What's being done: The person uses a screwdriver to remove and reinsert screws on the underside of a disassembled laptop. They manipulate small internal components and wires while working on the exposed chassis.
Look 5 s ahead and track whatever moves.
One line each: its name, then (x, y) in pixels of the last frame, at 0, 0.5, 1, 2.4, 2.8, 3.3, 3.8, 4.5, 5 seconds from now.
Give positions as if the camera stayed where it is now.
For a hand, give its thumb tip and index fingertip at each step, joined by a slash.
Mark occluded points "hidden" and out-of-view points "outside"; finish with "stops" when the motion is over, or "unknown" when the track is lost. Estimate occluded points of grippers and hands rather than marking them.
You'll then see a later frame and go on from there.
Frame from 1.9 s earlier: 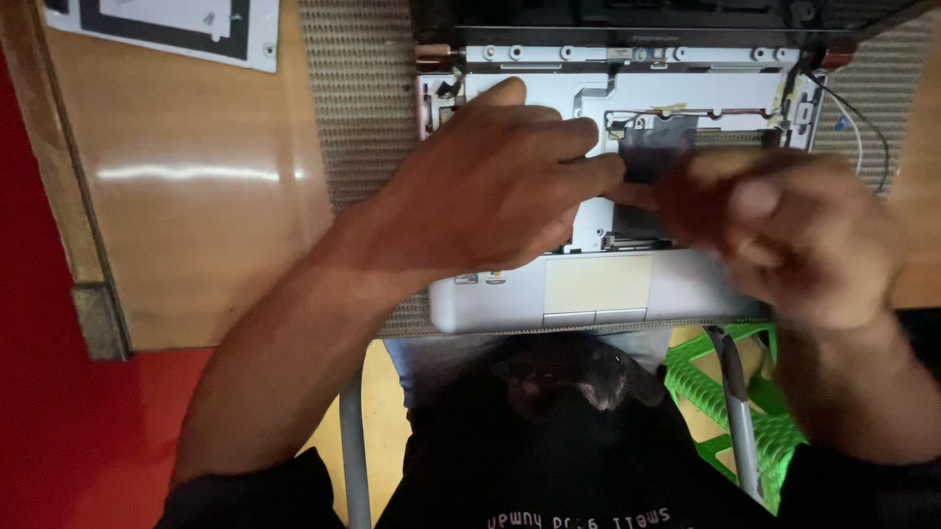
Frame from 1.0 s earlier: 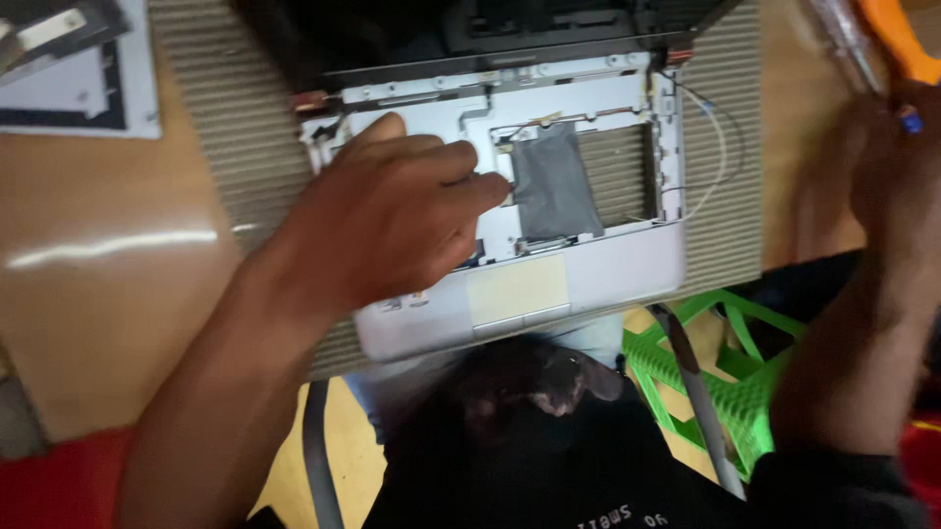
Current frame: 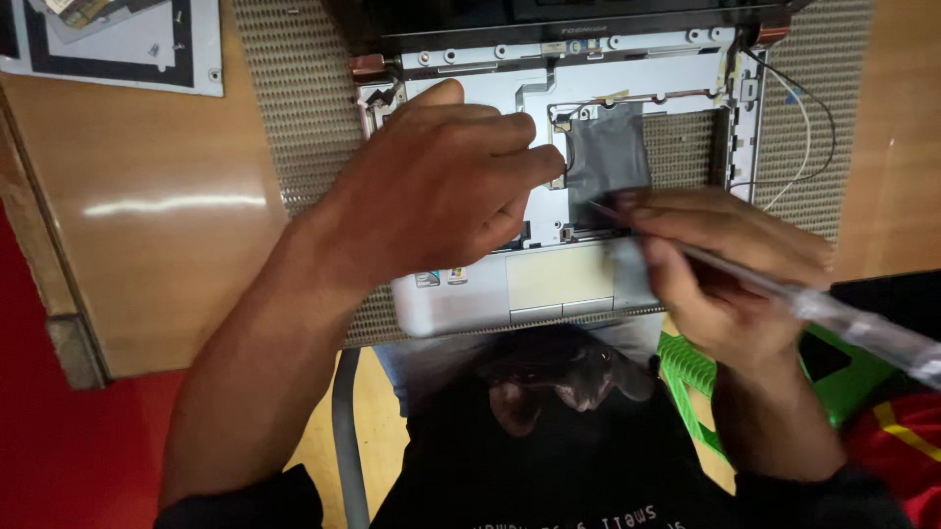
clear-handled screwdriver: (806, 303) (738, 277) (716, 295) (717, 295) (748, 251) (747, 245) stops
left hand: (506, 183)/(521, 185) (507, 180)/(519, 182) (506, 189)/(516, 183) (508, 183)/(508, 196) (498, 172)/(525, 179) (485, 164)/(517, 174) (499, 166)/(522, 171) (487, 164)/(518, 174) (510, 173)/(512, 187)
right hand: (638, 237)/(639, 224) (596, 216)/(600, 204) (579, 230)/(583, 218) (586, 233)/(595, 220) (598, 210)/(603, 202) (588, 207)/(596, 195) (591, 197)/(592, 191) stops

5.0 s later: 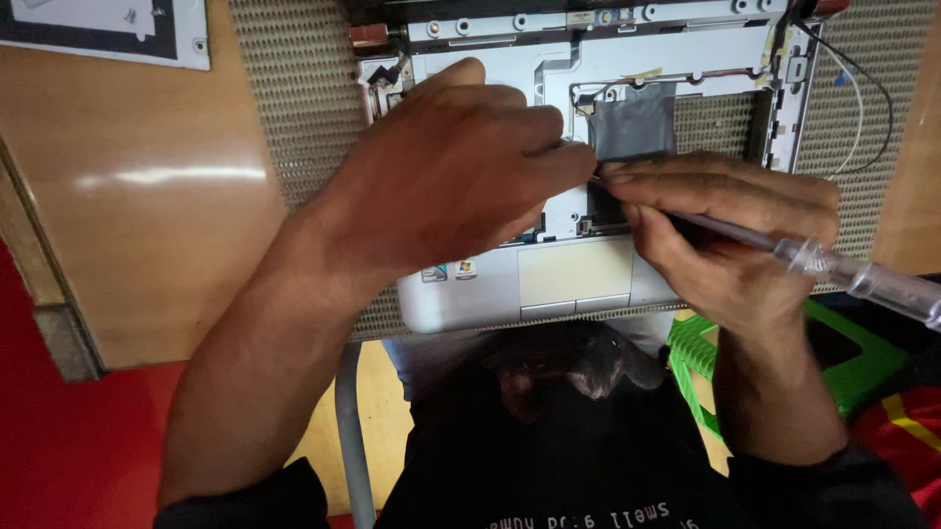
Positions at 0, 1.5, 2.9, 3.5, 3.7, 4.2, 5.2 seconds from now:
clear-handled screwdriver: (803, 257) (804, 247) (786, 269) (794, 266) (798, 260) (859, 258) (873, 253)
left hand: (527, 162)/(530, 179) (540, 147)/(534, 176) (525, 137)/(540, 165) (536, 150)/(566, 144) (540, 147)/(573, 144) (569, 118)/(603, 155) (554, 144)/(605, 161)
right hand: (613, 190)/(620, 188) (614, 193)/(621, 183) (614, 213)/(623, 200) (618, 189)/(619, 189) (619, 190)/(624, 191) (657, 185)/(672, 175) (679, 181)/(679, 169)

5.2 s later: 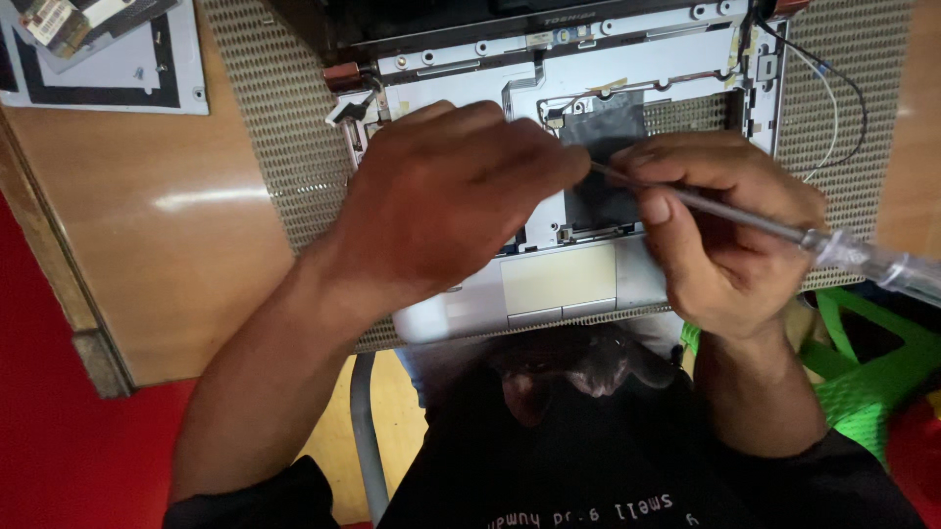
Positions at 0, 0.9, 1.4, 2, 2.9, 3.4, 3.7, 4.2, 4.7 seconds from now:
clear-handled screwdriver: (835, 250) (849, 155) (836, 172) (790, 183) (785, 182) (787, 198) (778, 209) (768, 230) (737, 279)
left hand: (518, 160)/(565, 174) (529, 127)/(522, 173) (542, 144)/(532, 178) (492, 149)/(507, 165) (519, 167)/(494, 189) (473, 158)/(496, 182) (484, 170)/(498, 183) (505, 191)/(498, 197) (504, 181)/(516, 187)
right hand: (644, 187)/(644, 176) (644, 155)/(642, 151) (639, 161)/(642, 157) (607, 176)/(615, 165) (608, 175)/(614, 167) (609, 182)/(619, 170) (601, 187)/(615, 170) (595, 194)/(608, 179) (589, 213)/(597, 211)

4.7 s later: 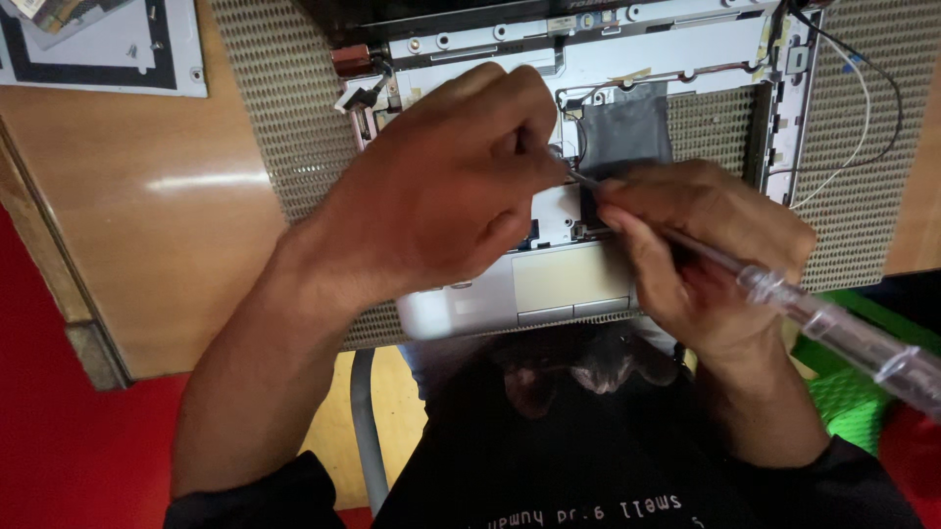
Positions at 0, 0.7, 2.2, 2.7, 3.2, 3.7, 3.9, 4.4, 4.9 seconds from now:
clear-handled screwdriver: (765, 285) (778, 274) outside outside outside outside outside outside outside
left hand: (522, 177)/(535, 184) (511, 176)/(526, 189) (511, 162)/(597, 132) (489, 152)/(554, 145) (490, 156)/(544, 146) (459, 139)/(554, 101) (458, 149)/(543, 94) (465, 149)/(547, 103) (472, 161)/(567, 132)
right hand: (610, 211)/(617, 209) (609, 200)/(615, 195) (876, 254)/(818, 236) outside/(940, 256) (872, 134)/(893, 181) (933, 123)/(939, 148) (928, 122)/outside outside outside

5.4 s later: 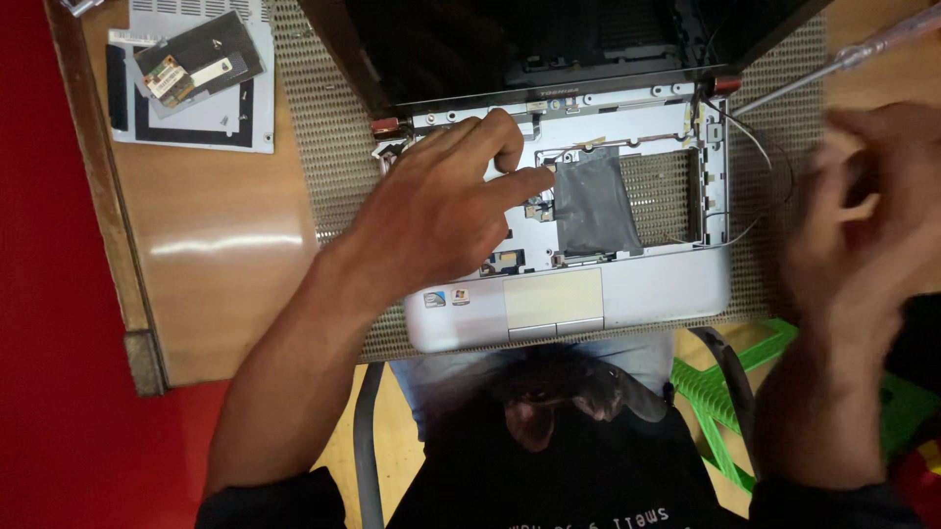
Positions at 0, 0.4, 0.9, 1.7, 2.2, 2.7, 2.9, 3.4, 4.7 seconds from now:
clear-handled screwdriver: (850, 57) (850, 57) (850, 57) (850, 57) (850, 57) (850, 57) (850, 57) (850, 57) (889, 34)
left hand: (474, 197)/(537, 179) (477, 203)/(530, 181) (482, 192)/(509, 172) (467, 189)/(513, 174) (469, 191)/(518, 169) (482, 203)/(517, 182) (498, 218)/(527, 179) (495, 223)/(526, 182) (492, 209)/(525, 184)
right hand: (835, 152)/(833, 121) (547, 215)/(557, 188) (544, 214)/(547, 185) (588, 197)/(572, 157) (578, 165)/(550, 147) (589, 166)/(544, 154) (588, 161)/(541, 151) (586, 158)/(546, 150) (856, 100)/(827, 129)

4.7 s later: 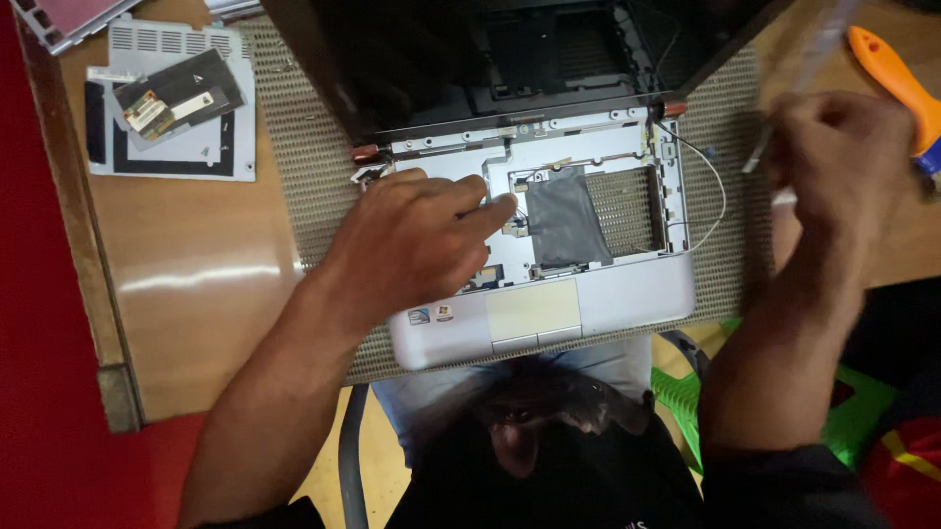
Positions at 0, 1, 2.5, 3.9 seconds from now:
clear-handled screwdriver: (813, 62) (710, 162) stops
left hand: (472, 225)/(503, 200) (472, 228)/(501, 203) (460, 246)/(502, 215) (468, 239)/(511, 207)
right hand: (792, 118)/(770, 145) (566, 169)/(569, 163) (561, 169)/(563, 158) (563, 185)/(558, 179)

